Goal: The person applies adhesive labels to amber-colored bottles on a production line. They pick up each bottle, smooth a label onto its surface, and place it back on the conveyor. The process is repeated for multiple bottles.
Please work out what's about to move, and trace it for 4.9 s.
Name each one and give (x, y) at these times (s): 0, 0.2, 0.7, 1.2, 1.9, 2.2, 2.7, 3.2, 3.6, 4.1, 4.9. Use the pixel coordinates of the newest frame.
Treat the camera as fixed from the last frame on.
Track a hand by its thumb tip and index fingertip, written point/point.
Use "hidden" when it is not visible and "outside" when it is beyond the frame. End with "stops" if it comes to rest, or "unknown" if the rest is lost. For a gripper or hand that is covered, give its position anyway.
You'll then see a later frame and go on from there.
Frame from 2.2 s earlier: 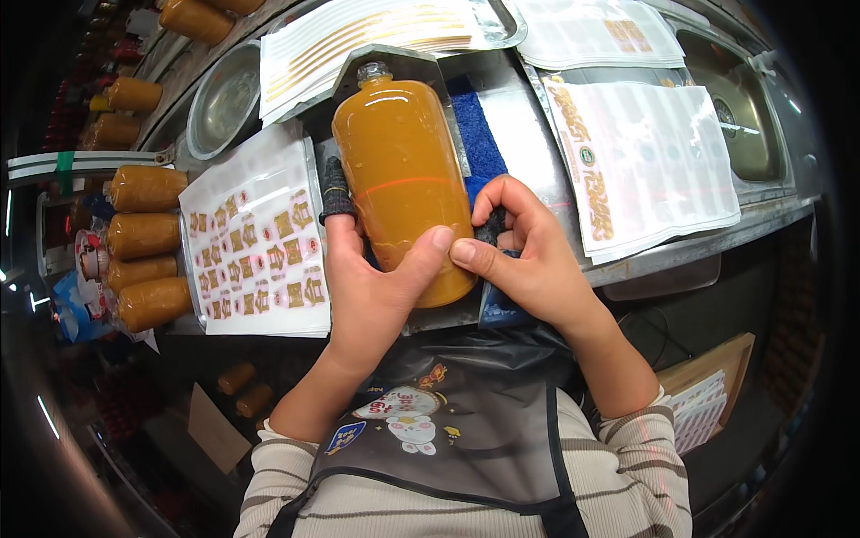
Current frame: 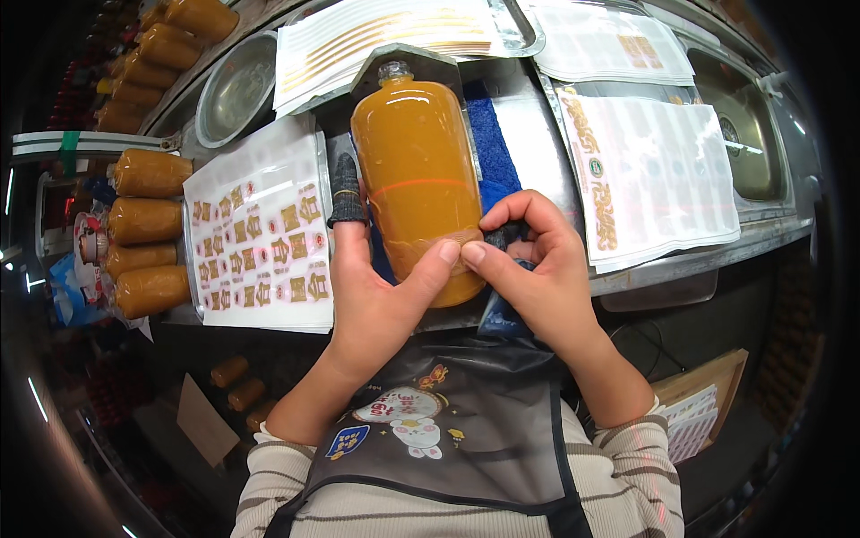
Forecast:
amber bottle: (417, 186) (416, 186) (415, 186) (422, 184) (417, 180) (419, 180) (437, 183) (442, 177) (441, 179) (435, 174) (453, 156)
dark blue squeegee card: (504, 307) (517, 307) (517, 301) (518, 250) (507, 250) (498, 248) (507, 244) (523, 236) (469, 328) (521, 310) (532, 323)
left hand: (449, 241)/(393, 184) (451, 243)/(399, 206) (459, 257)/(399, 205) (448, 300)/(378, 196) (455, 282)/(390, 189) (452, 279)/(385, 191) (456, 286)/(397, 200) (436, 283)/(438, 241) (443, 287)/(445, 226) (456, 285)/(438, 201) (484, 291)/(485, 215)
right hand: (478, 251)/(488, 229) (478, 240)/(489, 219) (474, 230)/(489, 214) (504, 241)/(510, 208) (507, 240)/(521, 217) (493, 243)/(509, 214) (502, 246)/(493, 228) (502, 268)/(491, 247) (493, 319)/(476, 318) (519, 311)/(519, 291) (510, 315)/(510, 280)

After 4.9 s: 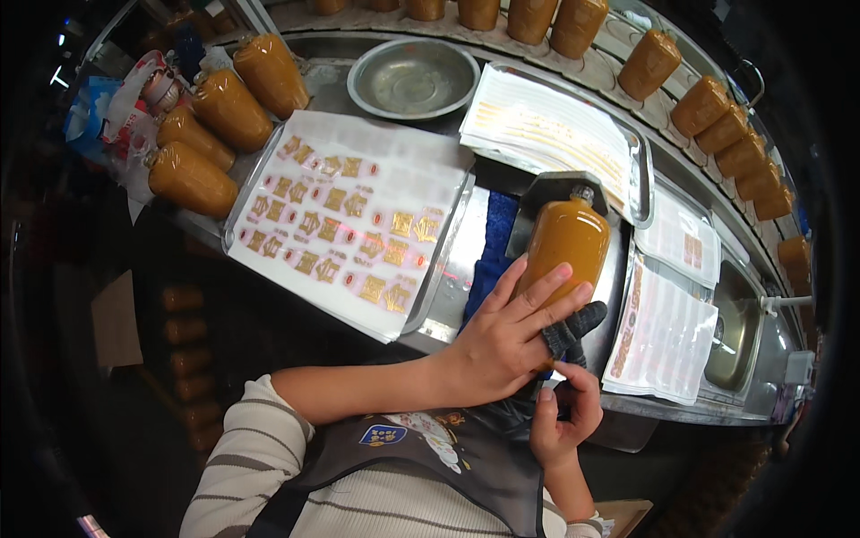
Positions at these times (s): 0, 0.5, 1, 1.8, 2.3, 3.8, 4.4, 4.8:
amber bottle: (564, 264) (556, 281) stops
dark blue squeegee card: (560, 401) (588, 397) (618, 373) (564, 430) hidden hidden hidden (543, 411)
thin gold strip label: hidden (543, 125) (558, 131) (515, 361) (509, 346) (519, 340) (510, 337) (519, 339)
left hand: (541, 366)/(584, 318) (472, 102)/(443, 93) (508, 91)/(487, 81) (502, 362)/(504, 337) (498, 342)/(496, 290) (494, 368)/(495, 321) (483, 381)/(469, 358) (485, 375)/(503, 352)
right hand: (546, 390)/(559, 366) (610, 352)/(604, 345) (638, 327)/(642, 299) (557, 378)/(562, 385) (551, 364)/(557, 370) (541, 354)/(555, 365) (539, 353)/(552, 365) (551, 353)/(552, 360)

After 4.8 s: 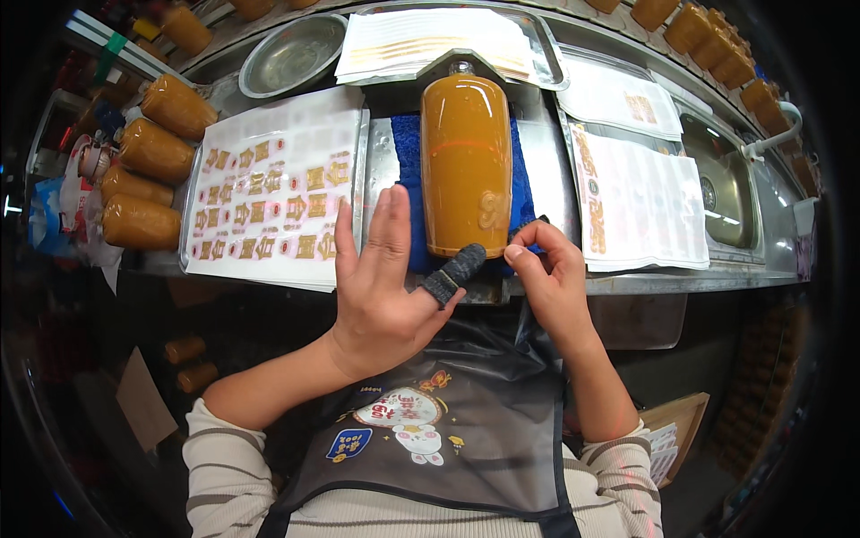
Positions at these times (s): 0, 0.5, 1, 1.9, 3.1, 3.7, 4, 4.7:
left hand: (439, 294)/(446, 261) (478, 252)/(475, 198) (445, 295)/(435, 261) (450, 281)/(431, 218) (432, 285)/(417, 242) (451, 278)/(469, 253) (468, 260)/(467, 202) (452, 288)/(454, 257)
right hand: (508, 249)/(514, 257) (509, 261)/(515, 262) (523, 260)/(529, 267) (510, 263)/(518, 265) (517, 261)/(522, 265) (516, 254)/(521, 258) (508, 259)/(512, 262) (517, 255)/(521, 262)

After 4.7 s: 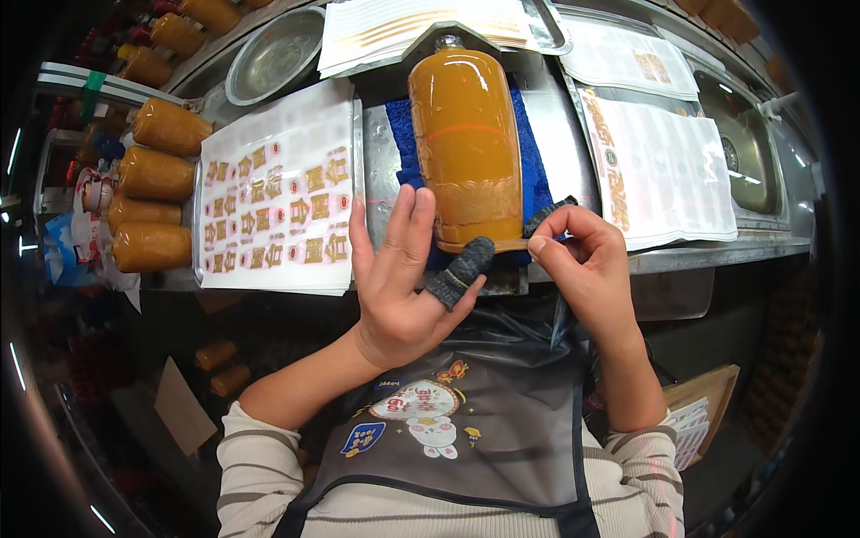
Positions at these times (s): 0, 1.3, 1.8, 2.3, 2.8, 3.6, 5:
dark blue squeegee card: (558, 315) (555, 317) (549, 318) (517, 322) (515, 335) (504, 308) (537, 316)
thin gold strip label: (500, 245) (478, 248) (484, 248) (482, 247) (484, 246) (493, 244) hidden
left hand: (466, 280)/(464, 248) (475, 273)/(488, 241) (456, 278)/(433, 224) (459, 281)/(440, 253) (473, 245)/(463, 176) (444, 284)/(434, 238) (458, 271)/(468, 234)
right hand: (532, 241)/(538, 247) (528, 238)/(532, 242) (525, 237)/(530, 241) (495, 238)/(527, 228) (520, 257)/(522, 232) (477, 245)/(523, 210) (516, 289)/(518, 264)

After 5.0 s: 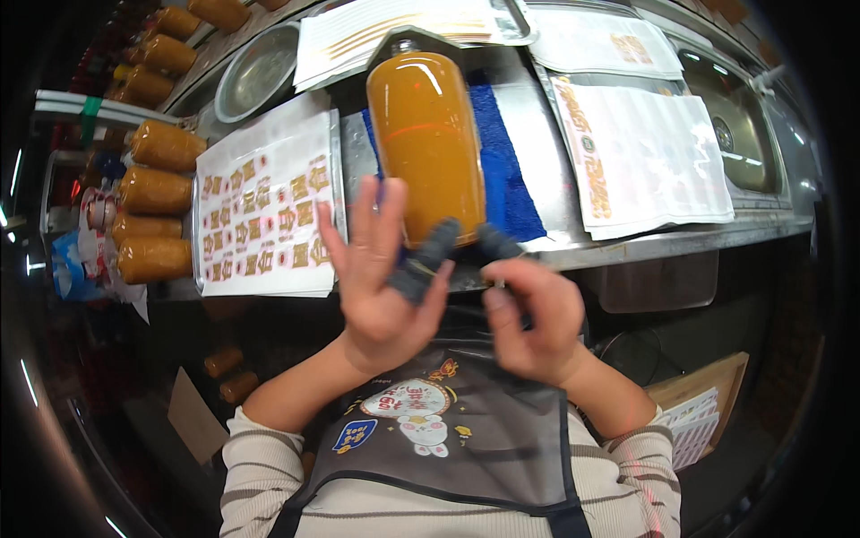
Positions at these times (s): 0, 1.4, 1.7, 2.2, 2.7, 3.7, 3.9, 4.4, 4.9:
amber bottle: (426, 143) (431, 156) (435, 161) (436, 160) (441, 161) (437, 131) stops
dark blue squeegee card: (519, 309) (636, 99) (659, 87) (644, 67) (635, 54) (653, 112) (551, 94) (512, 127) (521, 197)
square gold-lettered label: (625, 48) hidden (618, 60) (603, 53) (599, 41) (518, 134) (439, 125) (447, 114) (452, 118)
left hand: (438, 268)/(443, 229) (447, 257)/(408, 180) (449, 261)/(413, 185) (452, 261)/(426, 190) (453, 262)/(429, 192) (468, 233)/(378, 123) (464, 237)/(389, 127) (434, 133)/(409, 123) (421, 109)/(409, 110)
right hand: (497, 283)/(496, 257) (615, 53)/(597, 44) (626, 51)/(629, 36) (605, 39)/(603, 19) (604, 24)/(606, 22) (528, 63)/(519, 38) (434, 68)/(433, 55) (450, 64)/(456, 46) (453, 120)/(496, 99)

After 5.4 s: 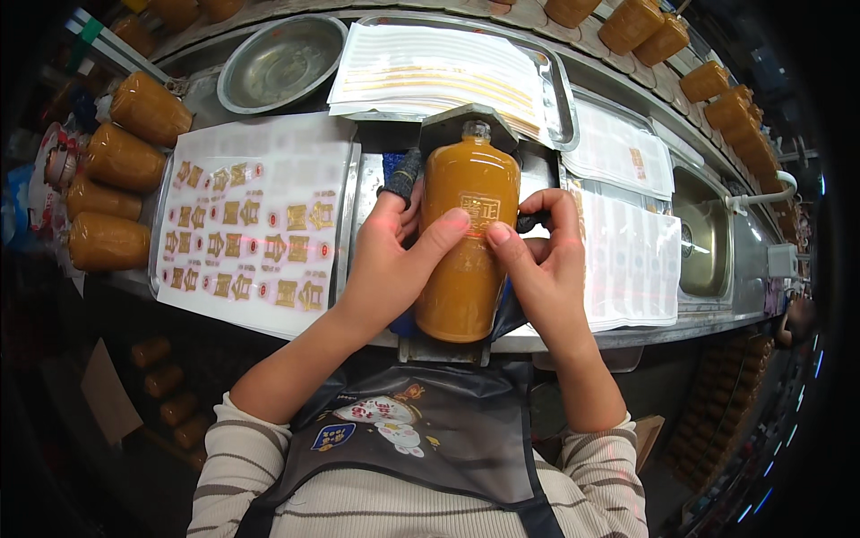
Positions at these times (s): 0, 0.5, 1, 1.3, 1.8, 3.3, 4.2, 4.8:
dark blue squeegee card: (509, 312) (508, 319) (508, 315) (506, 314) (505, 314) (506, 291) (622, 251) (518, 309)
square gold-lettered label: (480, 218) (477, 219) (480, 218) (477, 217) (477, 216) (468, 218) (616, 201) (476, 233)
left hand: (465, 218)/(441, 201) (467, 242)/(440, 213) (468, 243)/(440, 218) (467, 232)/(437, 210) (469, 228)/(439, 212) (446, 224)/(438, 210) (431, 227)/(439, 196) (454, 243)/(437, 193)
right hand: (487, 233)/(521, 208) (485, 245)/(523, 209) (483, 237)/(522, 209) (481, 235)/(520, 207) (484, 234)/(520, 206) (492, 219)/(501, 208) (620, 194)/(622, 200) (499, 218)/(501, 217)

